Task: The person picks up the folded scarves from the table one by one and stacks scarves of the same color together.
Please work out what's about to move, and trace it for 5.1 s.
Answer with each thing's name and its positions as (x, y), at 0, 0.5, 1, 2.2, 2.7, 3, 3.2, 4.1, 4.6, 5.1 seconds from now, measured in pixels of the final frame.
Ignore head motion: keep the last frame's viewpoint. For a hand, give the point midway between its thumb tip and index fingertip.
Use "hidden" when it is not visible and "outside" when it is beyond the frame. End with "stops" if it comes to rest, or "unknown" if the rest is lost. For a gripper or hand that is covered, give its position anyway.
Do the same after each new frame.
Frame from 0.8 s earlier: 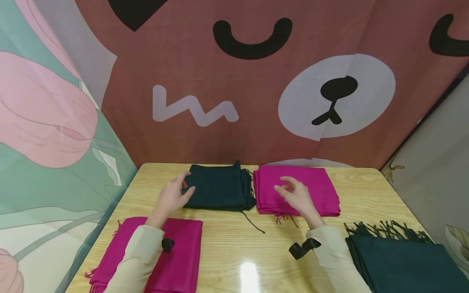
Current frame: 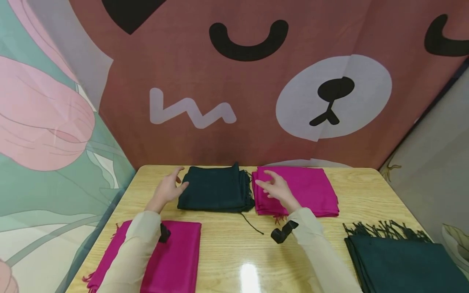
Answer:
right hand: (262, 176) (254, 172) (247, 173) (234, 182) (235, 185) (235, 183) (235, 182) (237, 179) (239, 178) (242, 178)

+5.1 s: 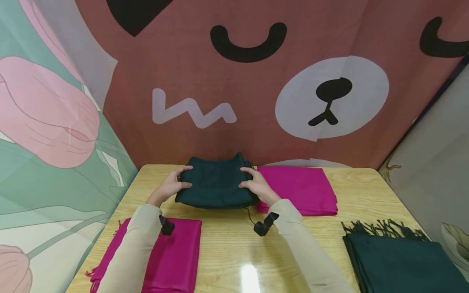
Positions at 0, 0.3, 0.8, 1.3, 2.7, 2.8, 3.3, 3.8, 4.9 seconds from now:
folded dark green scarf: (217, 182) (218, 184) (222, 185) (229, 190) (248, 205) (250, 206) (258, 214) (264, 224) (266, 243)
left hand: (194, 175) (195, 176) (197, 178) (203, 182) (219, 200) (221, 201) (227, 209) (234, 218) (238, 236)
right hand: (241, 177) (243, 177) (248, 179) (256, 183) (279, 199) (281, 200) (290, 209) (294, 219) (292, 238)

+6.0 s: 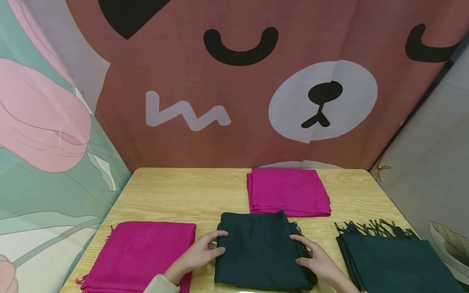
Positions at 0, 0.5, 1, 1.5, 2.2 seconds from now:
left hand: (229, 242) (223, 237) (236, 237) (254, 238) (284, 236)
right hand: (294, 248) (307, 244) (322, 242) (341, 238) (377, 236)

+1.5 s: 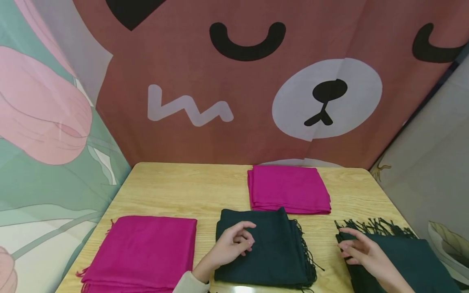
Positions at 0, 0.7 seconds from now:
left hand: (256, 234) (286, 233)
right hand: (342, 236) (377, 234)

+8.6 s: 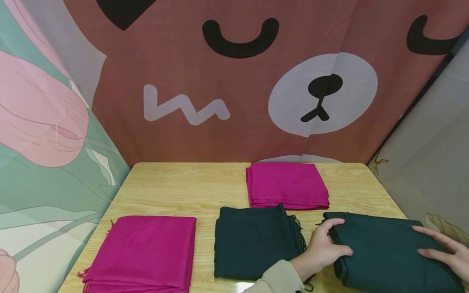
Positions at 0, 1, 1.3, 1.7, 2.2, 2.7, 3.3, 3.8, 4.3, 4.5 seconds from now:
folded dark green fringed scarf: (385, 253) (381, 249) (373, 246) (365, 244) (355, 242) (345, 240) (333, 238) (323, 236) (310, 233) (305, 230)
left hand: (353, 237) (344, 233) (336, 230) (328, 229) (317, 226) (306, 225) (294, 221) (283, 219) (271, 215) (266, 214)

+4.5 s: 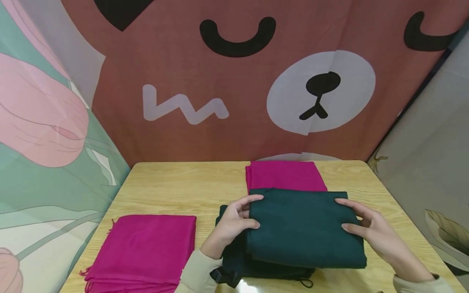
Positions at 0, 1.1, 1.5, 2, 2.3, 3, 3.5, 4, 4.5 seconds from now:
folded dark green fringed scarf: (303, 227) (276, 227) (269, 229) (265, 231) (264, 231) (262, 235) stops
left hand: (265, 211) (240, 212) (235, 214) (231, 217) (232, 218) (233, 221) (232, 223) (229, 225) (220, 223)
right hand: (340, 211) (311, 211) (305, 212) (299, 215) (298, 216) (295, 220) (293, 222) (295, 222) (309, 221)

